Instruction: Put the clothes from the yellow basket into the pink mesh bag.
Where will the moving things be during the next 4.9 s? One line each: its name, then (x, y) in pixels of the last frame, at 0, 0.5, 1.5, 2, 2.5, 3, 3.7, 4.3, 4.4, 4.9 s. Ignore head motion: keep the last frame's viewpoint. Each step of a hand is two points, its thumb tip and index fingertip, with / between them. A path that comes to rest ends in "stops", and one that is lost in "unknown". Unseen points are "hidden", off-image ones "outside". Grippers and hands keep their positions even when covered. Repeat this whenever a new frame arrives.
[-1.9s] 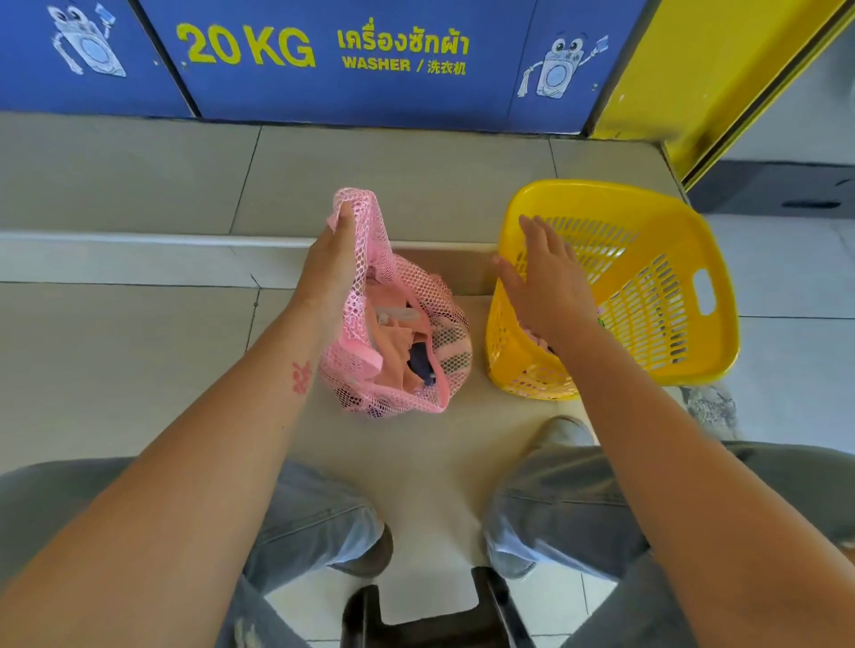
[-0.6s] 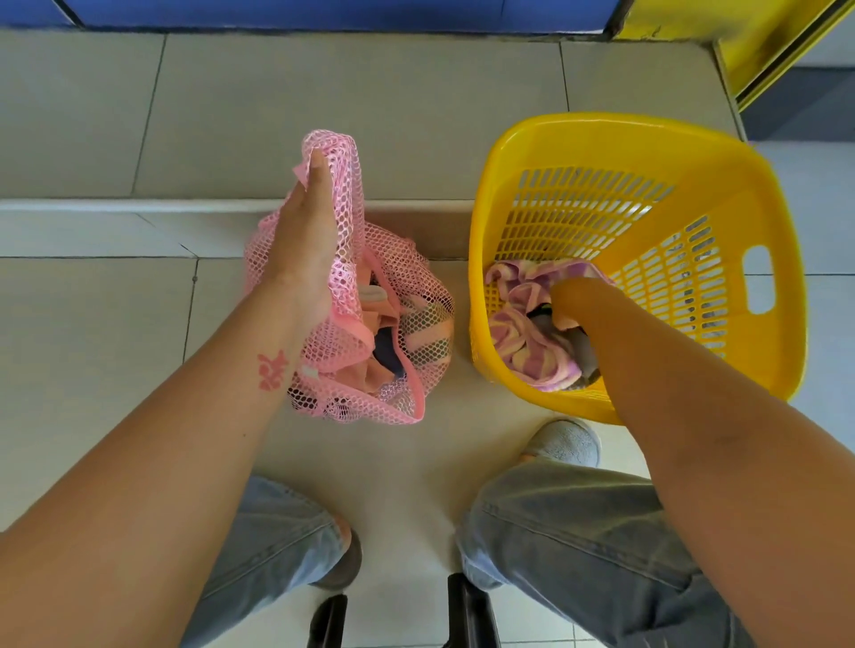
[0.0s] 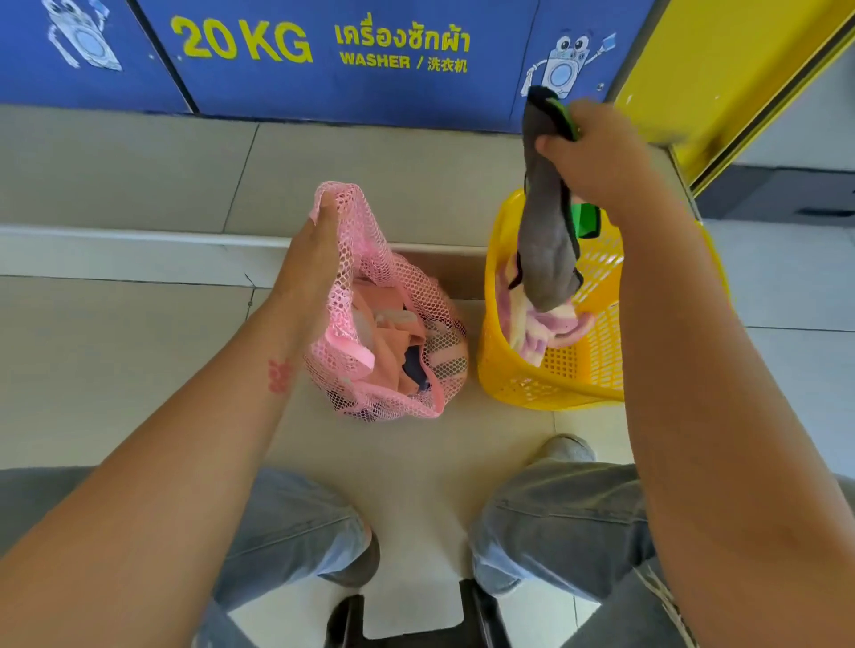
pink mesh laundry bag: (385, 327) (353, 333) (357, 334) (388, 330) (394, 325) (377, 330) (323, 312) (323, 312) (324, 309) (339, 316)
green and grey cloth: (552, 207) (328, 285) (242, 339) stops
purple and white striped towel: (537, 323) (537, 323) (537, 323) (526, 322) (526, 332) (502, 236) (347, 297) (312, 312) (329, 317) (263, 258)
left hand: (326, 190)/(335, 212) (268, 184)/(297, 207) (282, 197)/(295, 217) (338, 203)/(332, 217) (367, 206)/(355, 223) (331, 201)/(332, 217) (252, 200)/(294, 221) (246, 198)/(281, 220) (248, 197)/(282, 219) (260, 201)/(296, 223)
right hand: (544, 136)/(556, 149) (348, 247)/(351, 236) (392, 277)/(387, 221) (517, 318)/(551, 288) (502, 294)/(510, 297) (508, 170)/(513, 167) (313, 329)/(308, 324) (356, 373)/(387, 277) (375, 376)/(410, 290) (294, 316)/(289, 295)

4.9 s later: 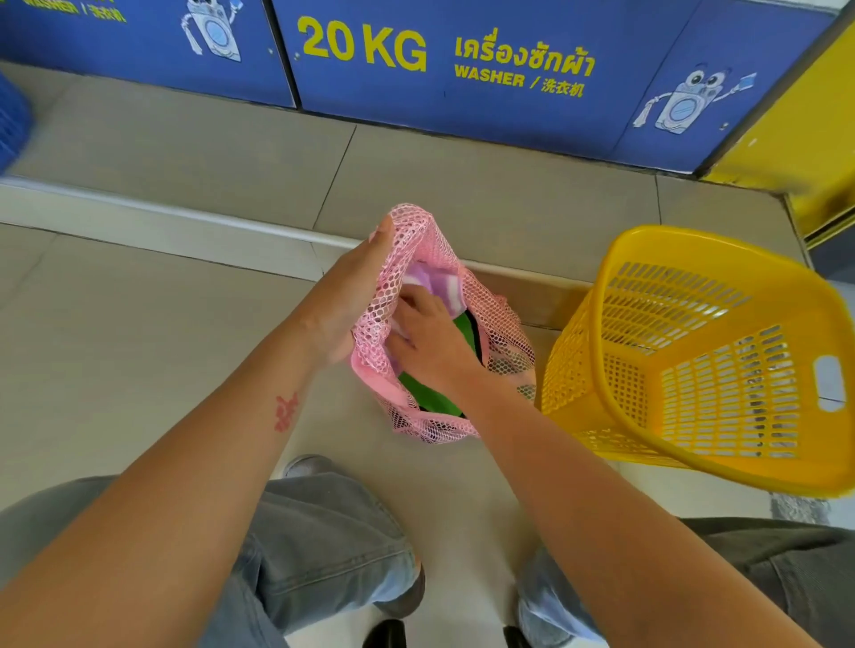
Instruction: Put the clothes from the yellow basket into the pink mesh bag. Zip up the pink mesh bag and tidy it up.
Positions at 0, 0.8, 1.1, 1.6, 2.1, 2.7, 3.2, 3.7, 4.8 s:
pink mesh laundry bag: (441, 341) (429, 336) (432, 340) (435, 349) (442, 360) (410, 316) (414, 351) (408, 319) (399, 338)
purple and white striped towel: (430, 294) (415, 313) (415, 313) (415, 313) (415, 313) (415, 313) hidden hidden hidden
left hand: (390, 217)/(408, 239) (383, 217)/(399, 237) (400, 261)/(409, 269) (462, 300)/(444, 293) (475, 233)/(469, 248) (389, 97)/(383, 111) (469, 280)/(477, 278) (374, 206)/(379, 208) (464, 296)/(453, 303)
right hand: (388, 332)/(383, 308) (455, 281)/(464, 250) (508, 249)/(496, 233) (500, 246)/(495, 239) (486, 255)/(484, 245) (494, 294)/(486, 287) (501, 287)/(495, 287) (497, 311)/(491, 303) (464, 298)/(455, 287)

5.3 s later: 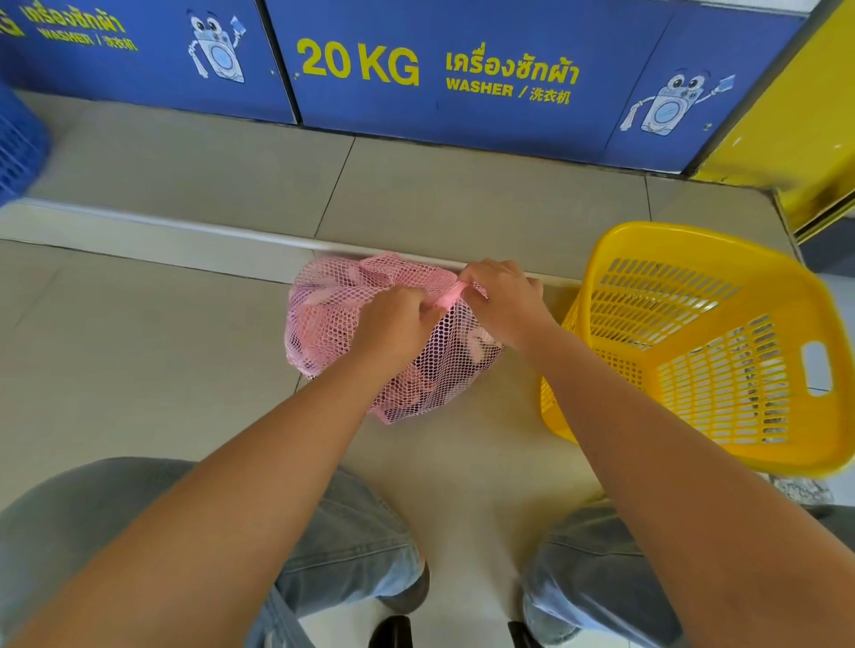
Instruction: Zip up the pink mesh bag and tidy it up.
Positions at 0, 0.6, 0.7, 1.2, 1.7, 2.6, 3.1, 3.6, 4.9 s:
pink mesh laundry bag: (394, 337) (402, 335) (410, 332) (385, 343) (374, 343) (421, 388) (425, 395) (424, 364) (504, 150)
left hand: (443, 305)/(432, 311) (395, 312)/(401, 328) (348, 329)/(356, 337) (387, 312)/(330, 294) (379, 360)/(315, 317) (378, 360)/(331, 298) (394, 370)/(367, 365) (391, 304)/(393, 304) (458, 95)/(418, 90)
right hand: (467, 285)/(459, 284) (489, 273)/(481, 270) (510, 264)/(505, 263) (427, 302)/(406, 273) (405, 322)/(405, 267) (442, 392)/(454, 313) (431, 379)/(442, 337) (466, 319)/(461, 309) (558, 96)/(593, 106)

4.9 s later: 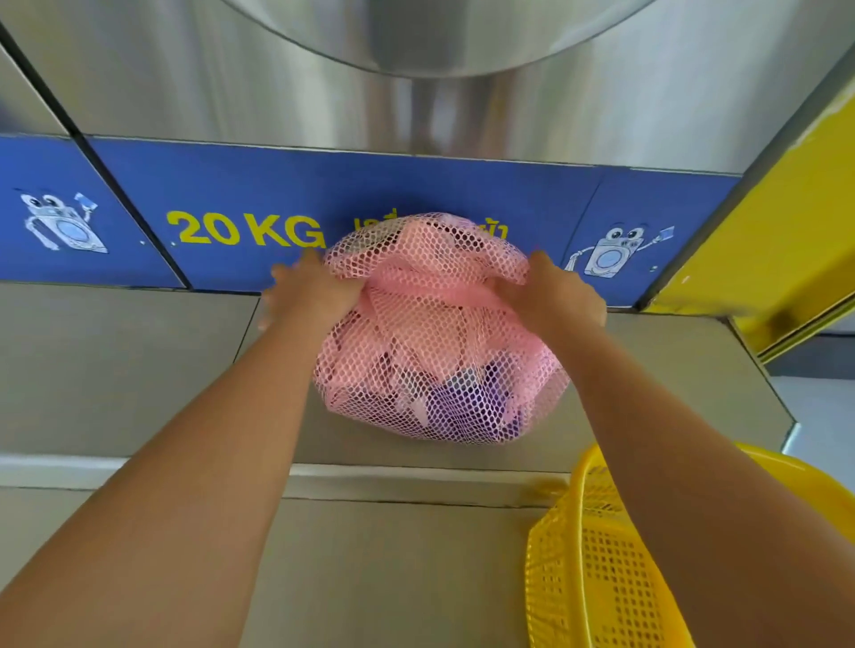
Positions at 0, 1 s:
left hand: (369, 274)/(321, 265) (412, 294)/(394, 257)
right hand: (490, 274)/(532, 275) (455, 313)/(465, 275)

